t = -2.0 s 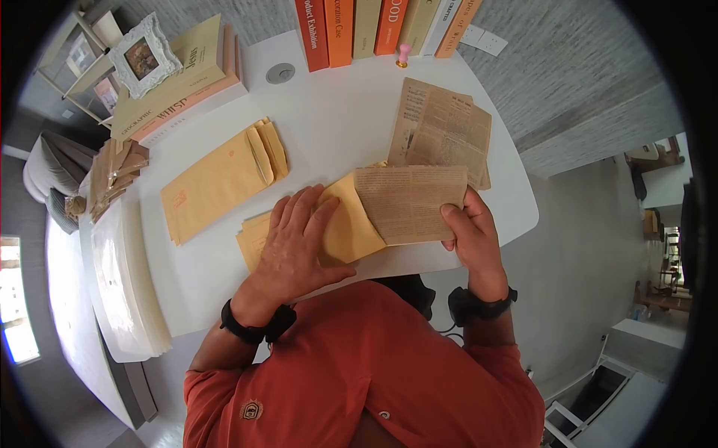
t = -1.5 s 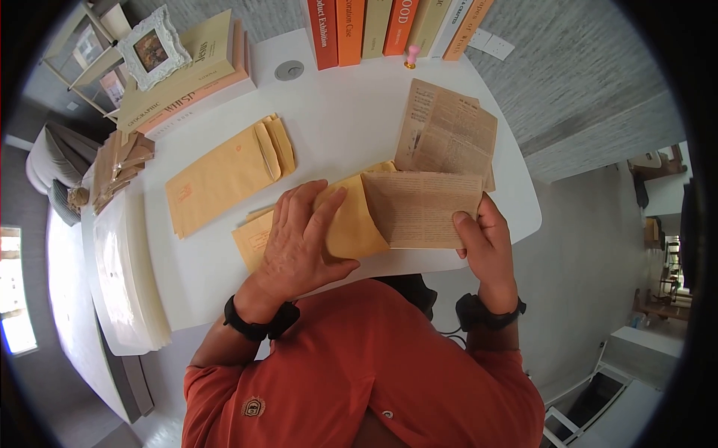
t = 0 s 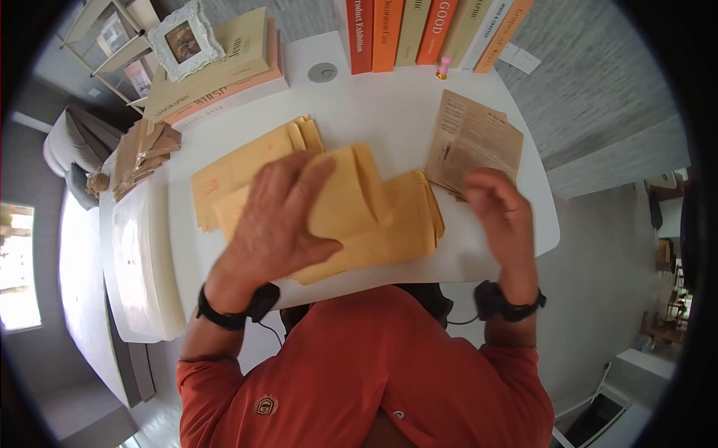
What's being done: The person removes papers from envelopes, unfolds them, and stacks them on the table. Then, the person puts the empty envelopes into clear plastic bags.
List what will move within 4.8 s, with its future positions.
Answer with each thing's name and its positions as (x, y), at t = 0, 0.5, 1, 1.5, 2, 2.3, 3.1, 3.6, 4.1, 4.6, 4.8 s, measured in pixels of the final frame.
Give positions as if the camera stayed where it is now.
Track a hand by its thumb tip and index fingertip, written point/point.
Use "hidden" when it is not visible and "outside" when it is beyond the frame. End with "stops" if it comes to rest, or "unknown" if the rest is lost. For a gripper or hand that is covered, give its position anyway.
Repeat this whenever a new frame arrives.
brown newspaper sheet with dense text: (482, 151) (483, 159) (509, 164) (359, 171) (357, 173) (426, 171) (422, 192) (475, 181) (465, 206) (447, 214) (442, 210)
vintage sheet with photograph: hidden hidden hidden (469, 149) (506, 152) (524, 151) hidden hidden hidden hidden hidden
yellow envelope: (303, 205) (258, 174) stops
yellow envelope: (370, 233) (370, 233) (370, 233) (370, 233) (370, 233) (370, 233) (370, 233) (370, 233) (360, 222) stops
left hand: (326, 243)/(331, 160) (325, 225)/(325, 179) (386, 216)/(378, 160) (313, 204)/(327, 186) (309, 200)/(321, 176) (368, 185)/(386, 158) (368, 200)/(373, 187) (378, 249)/(380, 181) (383, 254)/(393, 188) (385, 262)/(405, 191) (384, 261)/(400, 189)
right hand: (471, 192)/(469, 178) (497, 162)/(529, 156) (534, 190)/(529, 167) (494, 153)/(509, 163) (540, 160)/(536, 159) (532, 172)/(519, 170) (466, 207)/(481, 169) (493, 202)/(491, 189) (485, 223)/(482, 211) (482, 215)/(477, 207) (468, 214)/(466, 210)

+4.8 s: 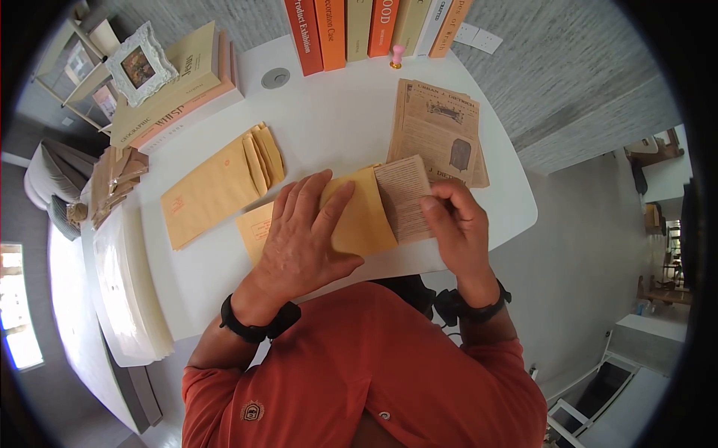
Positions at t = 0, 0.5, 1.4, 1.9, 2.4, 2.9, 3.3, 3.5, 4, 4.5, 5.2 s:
Urban J. Dietrich car advert sheet: (439, 132) (439, 132) (439, 131) (400, 169) (290, 211) (315, 201) (316, 212) (326, 211) (340, 217) (337, 209) (351, 227)
Ponader's department store advert sheet: hidden hidden hidden (418, 88) (436, 135) (467, 156) hidden hidden hidden (424, 186) hidden
yellow envelope: (320, 224) (314, 223) (210, 198) stops
left hand: (347, 260)/(350, 185) (344, 260)/(347, 182) (264, 241)/(252, 186) (337, 228)/(330, 173) (262, 227)/(269, 210) (288, 221)/(300, 193) (315, 210)/(317, 173) (306, 206)/(288, 161) (309, 225)/(307, 191) (312, 235)/(298, 178) (308, 238)/(311, 228)
right hand: (427, 203)/(426, 198) (387, 214)/(378, 204) (463, 143)/(476, 132) (455, 198)/(446, 173) (464, 139)/(477, 148) (508, 163)/(513, 172) (425, 206)/(428, 180) (393, 225)/(419, 160) (408, 226)/(430, 166) (408, 225)/(423, 177) (408, 227)/(425, 178)

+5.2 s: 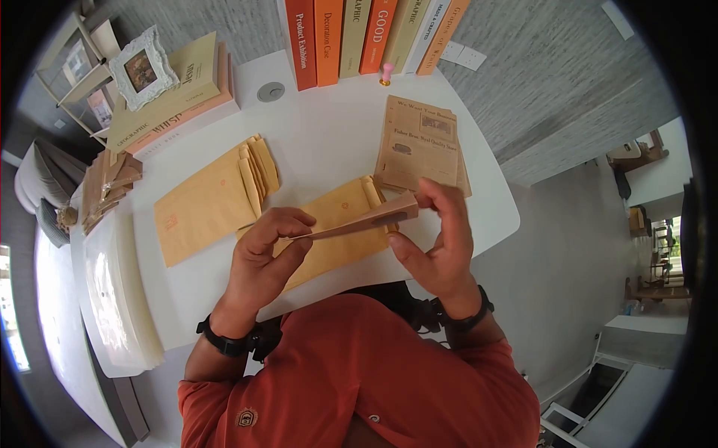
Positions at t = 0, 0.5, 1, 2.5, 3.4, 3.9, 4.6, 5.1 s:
Urban J. Dietrich car advert sheet: (359, 221) (405, 184) (420, 185) hidden hidden hidden hidden hidden
We Want Your Business advert sheet: (420, 146) (420, 146) (420, 146) (420, 146) (416, 149) (426, 151) (326, 211) (298, 235)
yellow envelope: (331, 226) (331, 226) (311, 229) (308, 233) (207, 206) stops
left hand: (306, 243)/(310, 232) (336, 270)/(327, 207) (335, 263)/(329, 194) (330, 273)/(329, 200) (267, 252)/(263, 219) (279, 257)/(274, 228) (281, 237)/(294, 218) (268, 254)/(275, 234)
right hand: (401, 230)/(416, 184) (423, 213)/(421, 198) (438, 216)/(434, 203) (391, 220)/(381, 208) (446, 159)/(457, 150) (444, 163)/(459, 152) (434, 162)/(433, 154) (450, 152)/(451, 157)

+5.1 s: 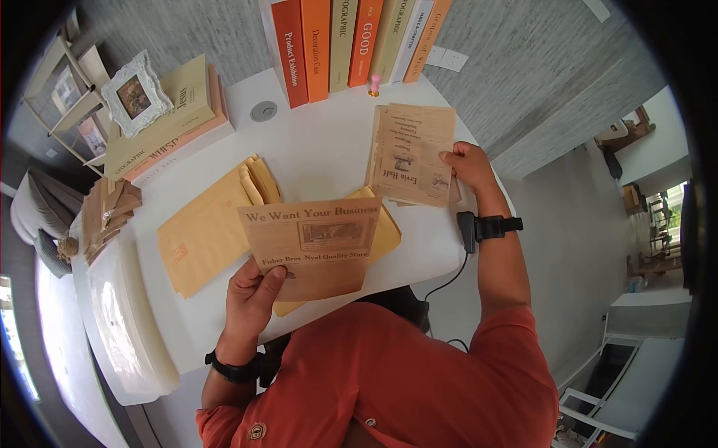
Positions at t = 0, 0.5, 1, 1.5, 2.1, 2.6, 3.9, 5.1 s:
We Want Your Business advert sheet: (313, 251) (351, 220) (345, 213) (364, 235) (418, 183) (424, 198) (438, 221) (442, 229)
Ervin Hall advert sheet: (415, 155) (433, 159) hidden hidden hidden hidden hidden hidden
yellow envelope: (381, 230) (381, 230) (381, 230) (381, 230) (381, 230) (328, 245) (345, 254) (341, 258)
left hand: (280, 271)/(285, 252) (300, 235)/(312, 216) (318, 235)/(290, 190) (320, 253)/(320, 246) (346, 279)/(331, 221) (348, 278)/(344, 214) (351, 289)/(355, 221) (354, 296)/(355, 229)
right hand: (444, 155)/(445, 161) (466, 181)/(452, 180) (393, 230)/(407, 173) (410, 239)/(411, 213) (437, 209)/(435, 193) (449, 215)/(447, 202) (472, 230)/(456, 207) (478, 231)/(466, 211)

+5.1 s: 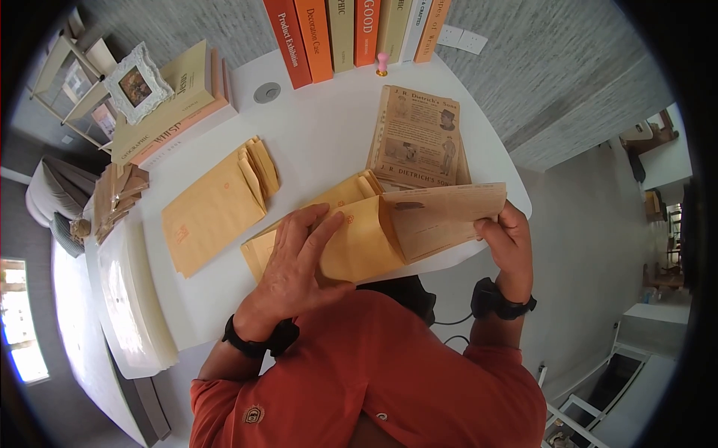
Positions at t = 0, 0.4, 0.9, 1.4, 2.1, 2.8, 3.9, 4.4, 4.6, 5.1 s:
We Want Your Business advert sheet: (442, 220) (441, 227) (438, 230) (456, 267) (453, 210) (439, 231) hidden hidden hidden hidden
J. R. Dietrich's Sons advert sheets: (418, 138) (418, 138) (418, 138) (418, 138) (418, 138) (418, 138) (418, 138) (418, 138) (418, 139) (451, 129)
yellow envelope: (326, 244) (326, 245) (326, 244) (318, 243) (311, 235) (314, 239) (211, 211) stops
left hand: (342, 284)/(341, 215) (343, 287)/(340, 215) (343, 287)/(344, 218) (332, 266)/(322, 240) (337, 271)/(320, 220) (337, 271)/(330, 223) (219, 252)/(198, 193) (335, 269)/(327, 207) (338, 282)/(333, 221) (334, 288)/(326, 225)
right hand: (483, 224)/(471, 201) (483, 231)/(470, 214) (486, 231)/(472, 212) (479, 269)/(484, 256) (483, 227)/(485, 199) (470, 241)/(462, 216) (448, 196)/(449, 183) (451, 156)/(466, 155) (438, 143)/(463, 141) (473, 134)/(470, 128)

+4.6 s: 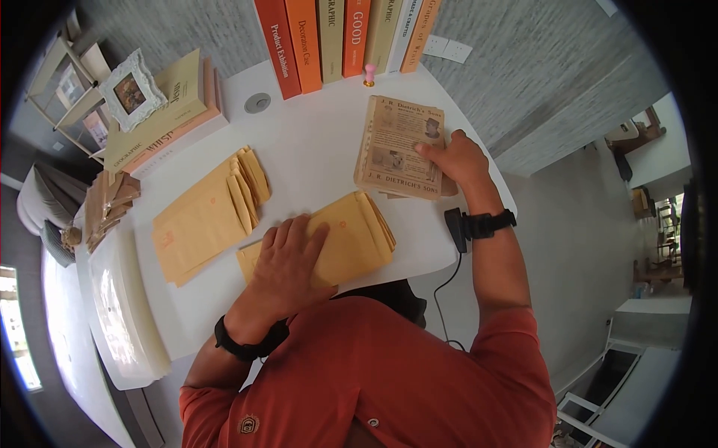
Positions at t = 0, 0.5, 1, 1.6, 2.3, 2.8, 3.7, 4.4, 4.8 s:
J. R. Dietrich's Sons advert sheets: (404, 147) (437, 137) (442, 150) (453, 138) (398, 179) (389, 180) (419, 186) (413, 217) (415, 218)
Let Hall's Furnish Your Home advert sheet: hidden (389, 137) (382, 158) (384, 131) (408, 149) stops
left hand: (330, 288)/(323, 227) (325, 293)/(317, 231) (359, 192)/(359, 172) (367, 149)/(359, 144) (355, 189)/(346, 138) (336, 186)/(344, 168) (351, 287)/(343, 216) (346, 272)/(345, 202) (345, 276)/(350, 203)
right hand: (424, 151)/(448, 148) (457, 141)/(454, 135) (477, 160)/(468, 143) (479, 154)/(475, 144) (432, 185)/(445, 141) (417, 196)/(421, 169) (449, 197)/(444, 192) (448, 219)/(441, 214) (453, 217)/(445, 209)

